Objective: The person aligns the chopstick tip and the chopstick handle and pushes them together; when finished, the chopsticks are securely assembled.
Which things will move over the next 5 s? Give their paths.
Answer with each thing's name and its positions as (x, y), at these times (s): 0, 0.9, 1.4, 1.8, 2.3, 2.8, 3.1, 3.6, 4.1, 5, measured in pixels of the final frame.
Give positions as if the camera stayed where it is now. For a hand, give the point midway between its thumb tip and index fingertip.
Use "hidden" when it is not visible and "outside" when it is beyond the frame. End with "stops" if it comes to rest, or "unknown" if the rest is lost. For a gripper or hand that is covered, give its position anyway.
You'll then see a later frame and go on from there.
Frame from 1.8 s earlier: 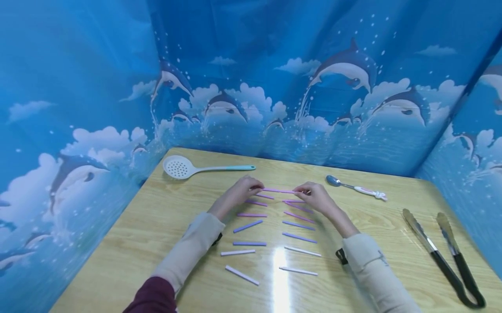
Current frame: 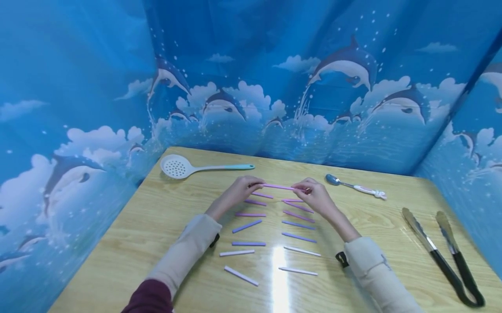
left hand: (264, 185) (261, 187) (261, 189) (261, 188) (257, 187) (255, 191) (254, 192) (255, 194) (258, 192) (259, 191)
right hand: (293, 190) (292, 193) (292, 194) (292, 194) (296, 191) (300, 199) (297, 202) (297, 202) (293, 197) (295, 196)

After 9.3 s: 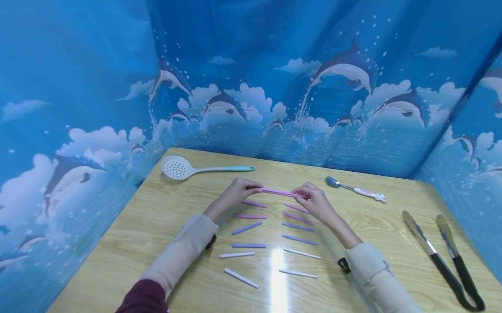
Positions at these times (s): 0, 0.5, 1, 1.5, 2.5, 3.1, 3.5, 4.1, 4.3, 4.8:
left hand: (262, 189) (262, 192) (259, 194) (258, 196) (258, 196) (256, 195) (252, 199) (252, 203) stops
right hand: (292, 196) (297, 199) (295, 200) (293, 202) (293, 202) (297, 203) (298, 206) (296, 210) stops

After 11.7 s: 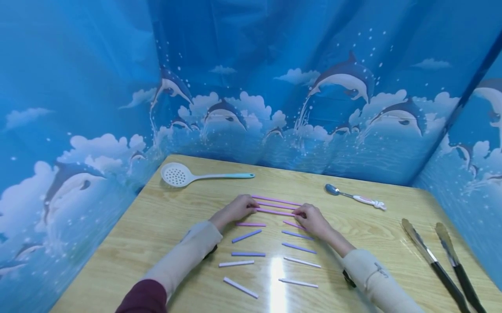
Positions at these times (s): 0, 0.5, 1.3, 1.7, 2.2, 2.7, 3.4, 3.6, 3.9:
left hand: (258, 210) (257, 210) (250, 206) (248, 214) (250, 223) (250, 226) (252, 223) (255, 221) (257, 221)
right hand: (294, 216) (294, 216) (302, 211) (303, 220) (299, 227) (298, 228) (299, 227) (296, 226) (293, 227)

